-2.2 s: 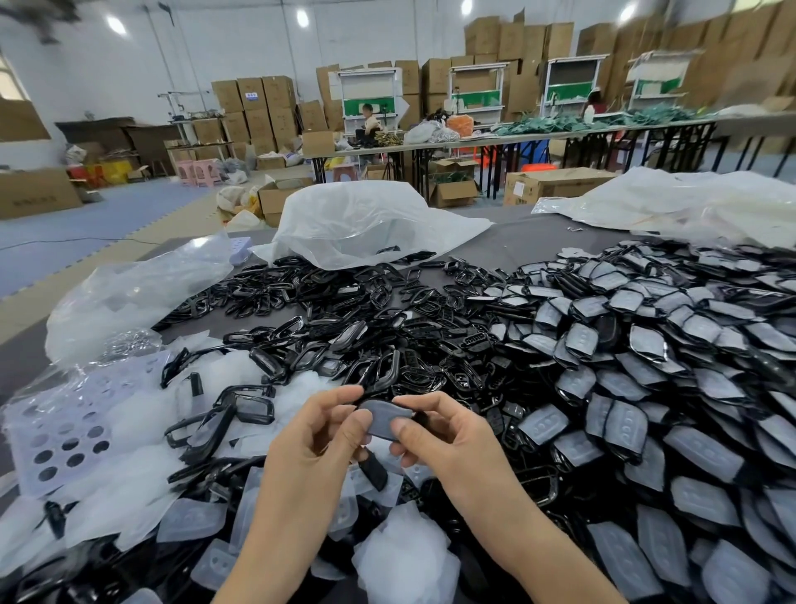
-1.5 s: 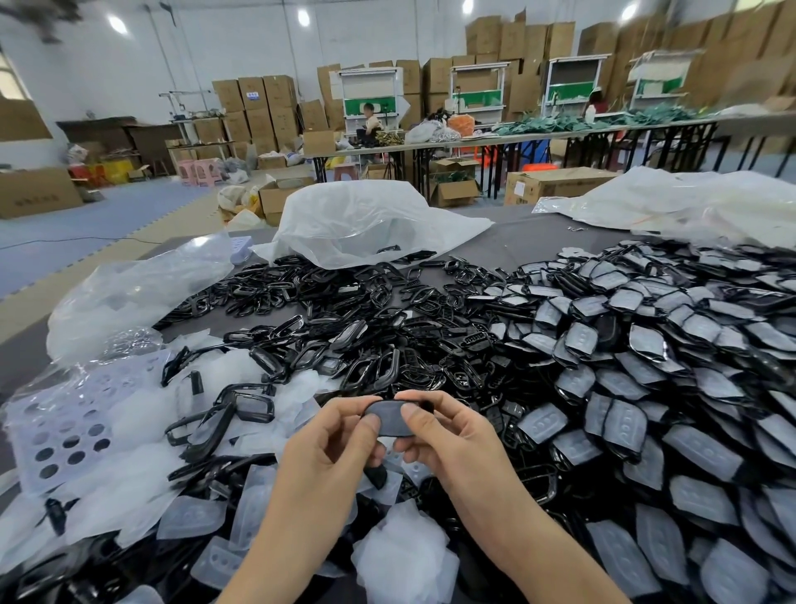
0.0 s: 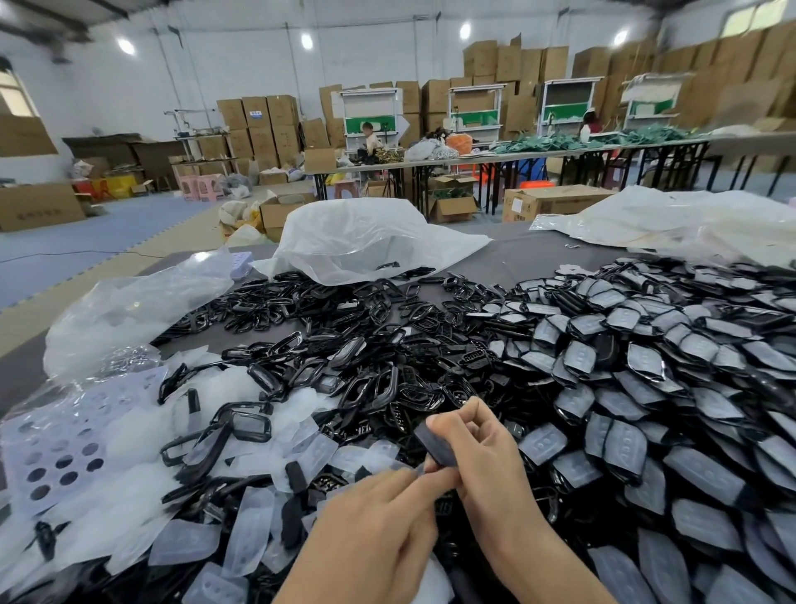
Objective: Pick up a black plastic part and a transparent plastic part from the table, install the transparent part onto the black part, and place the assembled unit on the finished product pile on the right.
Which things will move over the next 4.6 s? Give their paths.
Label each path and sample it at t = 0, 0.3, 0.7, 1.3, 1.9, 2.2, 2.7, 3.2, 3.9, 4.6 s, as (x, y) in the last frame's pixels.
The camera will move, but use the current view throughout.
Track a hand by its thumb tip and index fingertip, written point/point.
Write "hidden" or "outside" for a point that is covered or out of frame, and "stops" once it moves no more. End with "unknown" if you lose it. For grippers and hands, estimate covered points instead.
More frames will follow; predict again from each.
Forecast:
black key fob shell with translucent cover: (435, 443) (425, 456) (428, 457) (415, 466) (414, 459) (401, 446) (396, 439) (505, 330) hidden hidden
left hand: (429, 510)/(467, 486) (386, 473)/(419, 457) (392, 477)/(421, 451) (371, 466)/(393, 458) (352, 447)/(379, 435) (376, 441)/(390, 434) (374, 445)/(389, 431) (353, 422)/(362, 398) (237, 402)/(251, 375) (387, 477)/(384, 442)
right hand: (423, 422)/(453, 439) (410, 432)/(434, 443) (415, 430)/(439, 443) (405, 443)/(428, 454) (401, 436)/(425, 452) (384, 447)/(380, 434) (406, 428)/(391, 423) (512, 340)/(509, 324) (435, 393)/(434, 359) (429, 403)/(422, 392)

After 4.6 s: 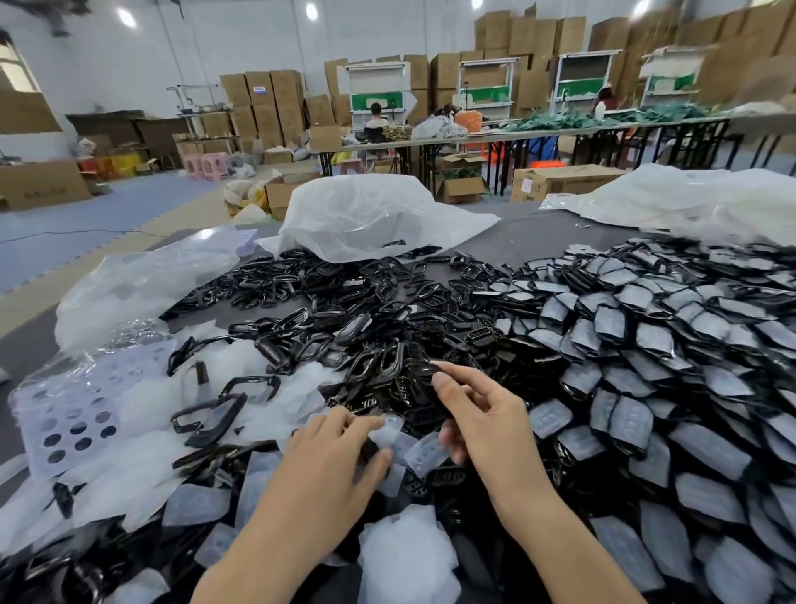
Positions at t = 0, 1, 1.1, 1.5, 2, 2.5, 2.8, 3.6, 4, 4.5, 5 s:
black plastic key fob frame: (429, 377) (394, 400) (395, 401) (391, 405) (389, 405) (384, 412) (392, 415) (418, 390) (402, 393) (398, 403) (411, 403)
translucent plastic cover: hidden hidden hidden hidden hidden hidden hidden (397, 411) (397, 414) (380, 409) (399, 403)
left hand: (393, 447)/(390, 414) (369, 408)/(378, 385) (372, 407)/(375, 382) (375, 406)/(387, 388) (370, 396)/(372, 387) (370, 406)/(375, 387) (378, 413)/(382, 392) (377, 403)/(382, 396) (377, 406)/(383, 401) (370, 401)/(367, 389) (380, 405)/(399, 393)
right hand: (435, 376)/(429, 365) (420, 398)/(413, 379) (414, 400)/(408, 382) (405, 403)/(396, 390) (409, 405)/(405, 392) (400, 406)/(391, 393) (395, 414)/(395, 398) (413, 398)/(420, 388) (400, 406)/(407, 392) (395, 401)/(391, 393) (409, 399)/(404, 387)

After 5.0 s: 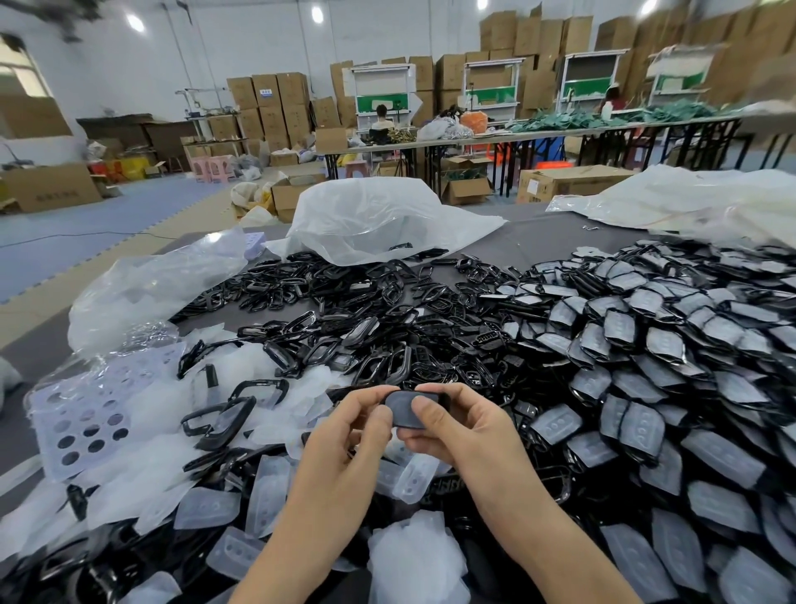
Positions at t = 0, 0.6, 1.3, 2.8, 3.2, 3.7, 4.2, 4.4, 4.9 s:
black plastic key fob frame: (420, 408) (413, 416) (424, 423) (417, 422) (425, 426) (407, 411) (422, 408) (428, 406) (414, 418)
translucent plastic cover: (408, 408) (401, 416) (415, 422) (410, 421) (420, 426) (401, 411) (417, 404) (424, 403) (411, 417)
left hand: (390, 410)/(408, 398) (381, 413)/(401, 403) (381, 423)/(417, 396) (391, 418)/(403, 410) (400, 424)/(415, 415) (379, 408)/(394, 402) (404, 451)/(432, 433) (425, 467)/(465, 450) (400, 420)/(405, 428)
right hand: (418, 405)/(412, 392) (411, 404)/(409, 402) (408, 417)/(401, 406) (411, 413)/(399, 403) (396, 417)/(405, 411) (412, 401)/(399, 393) (428, 401)/(427, 404) (432, 399)/(431, 400) (411, 409)/(413, 411)

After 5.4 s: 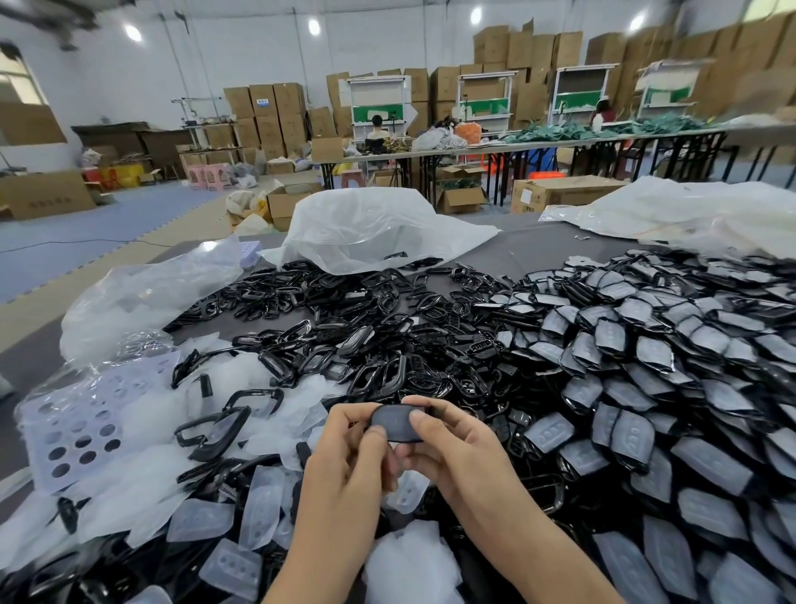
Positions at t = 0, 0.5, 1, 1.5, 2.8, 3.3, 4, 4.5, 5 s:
black plastic key fob frame: (402, 422) (488, 346) hidden hidden hidden hidden hidden hidden hidden
translucent plastic cover: (397, 422) (484, 342) hidden hidden hidden hidden hidden hidden hidden
black plastic key fob frame: hidden hidden hidden hidden (424, 390) (425, 396) (393, 427) (383, 432) (444, 394)
small black button insert: hidden hidden hidden hidden (342, 424) (347, 419) (381, 433) (377, 430) (440, 390)
left hand: (377, 429)/(395, 428) (383, 439)/(392, 404) (371, 492)/(350, 445) (322, 478)/(318, 458) (339, 421)/(344, 413) (338, 411)/(355, 420) (366, 433)/(382, 423) (364, 430)/(362, 416) (384, 490)/(382, 474)
right hand: (407, 418)/(397, 411) (504, 348)/(497, 346) (502, 401)/(499, 357) (426, 418)/(423, 385) (432, 390)/(414, 395) (418, 422)/(404, 408) (406, 422)/(388, 401) (388, 433)/(373, 418) (450, 391)/(459, 388)

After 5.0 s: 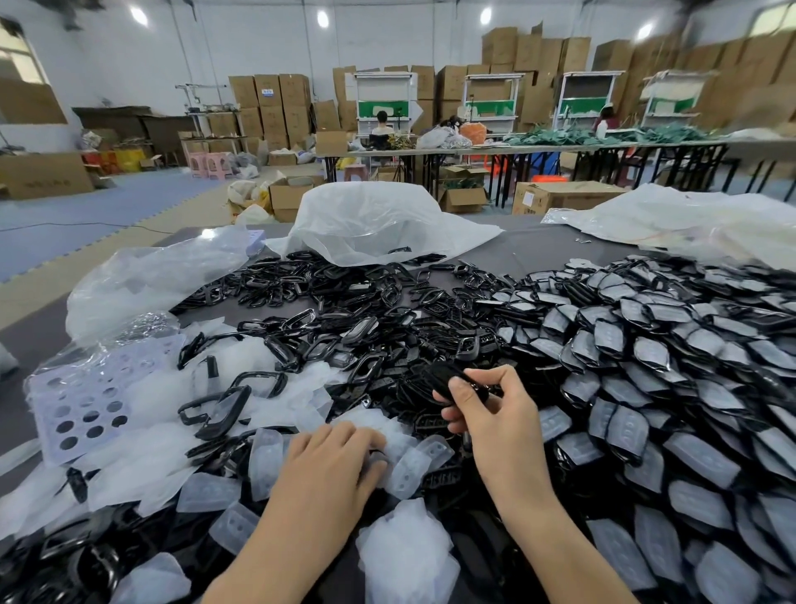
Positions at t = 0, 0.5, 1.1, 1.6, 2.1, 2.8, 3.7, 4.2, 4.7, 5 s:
black plastic key fob frame: (448, 382) (421, 391) (399, 416) (406, 412) (400, 416) (405, 414) (424, 423) (439, 410) (406, 412) (385, 412)
small black button insert: (444, 379) (417, 387) hidden hidden hidden hidden hidden hidden hidden hidden
translucent plastic cover: hidden (392, 428) (378, 414) (396, 410) (392, 416) (397, 414) (417, 423) (436, 408) (400, 412) (381, 412)
left hand: (386, 473)/(385, 458) (382, 418)/(393, 405) (370, 410)/(376, 402) (379, 417)/(389, 393) (380, 417)/(390, 404) (374, 416)/(388, 403) (390, 421)/(417, 404) (433, 477)/(472, 446) (385, 412)/(396, 416) (360, 410)/(374, 414)
right hand: (454, 380)/(463, 377) (422, 395)/(428, 390) (396, 405)/(392, 405) (402, 408)/(404, 396) (397, 409)/(399, 399) (401, 410)/(406, 397) (394, 414)/(399, 410) (430, 393)/(460, 408) (397, 398)/(388, 396) (396, 409)/(385, 403)

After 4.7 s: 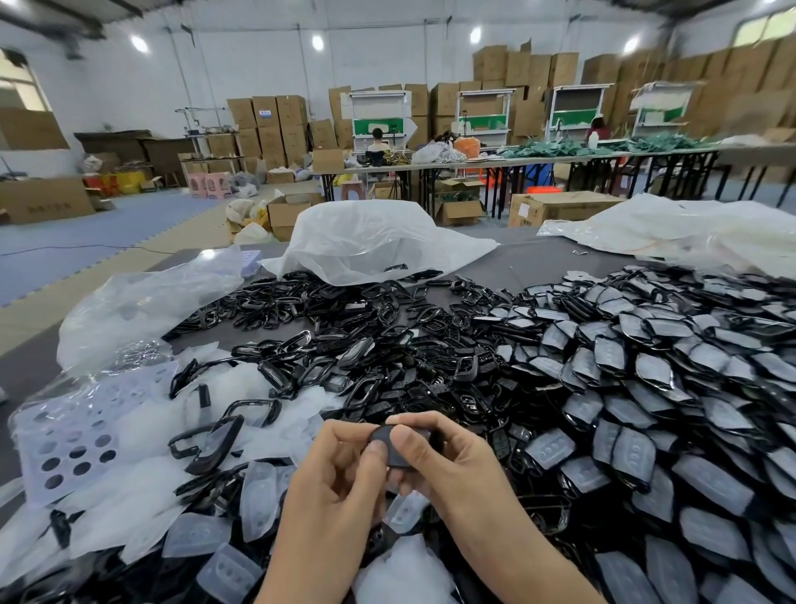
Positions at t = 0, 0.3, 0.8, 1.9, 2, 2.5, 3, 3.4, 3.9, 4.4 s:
black plastic key fob frame: (400, 445) (379, 444) (598, 284) hidden hidden hidden hidden hidden hidden hidden
translucent plastic cover: (394, 445) (375, 444) (597, 282) hidden hidden hidden hidden hidden hidden hidden
black plastic key fob frame: hidden hidden hidden (434, 408) (431, 406) (433, 402) (417, 412) (413, 436) (391, 444) (442, 409)
small black button insert: hidden hidden hidden hidden hidden (398, 433) (380, 440) (379, 440) (384, 443) (437, 407)
left hand: (379, 444)/(389, 450) (354, 442)/(367, 448) (439, 499)/(434, 454) (440, 523)/(445, 483) (439, 515)/(435, 482) (391, 443)/(399, 430) (376, 447)/(398, 410) (388, 439)/(381, 433) (382, 447)/(382, 420) (417, 524)/(410, 515)
right hand: (390, 431)/(381, 427) (391, 439)/(379, 433) (601, 292)/(628, 285) (444, 416)/(432, 404) (450, 416)/(433, 405) (444, 416)/(434, 389) (436, 418)/(431, 407) (421, 421)/(421, 415) (399, 440)/(397, 429) (448, 411)/(453, 405)

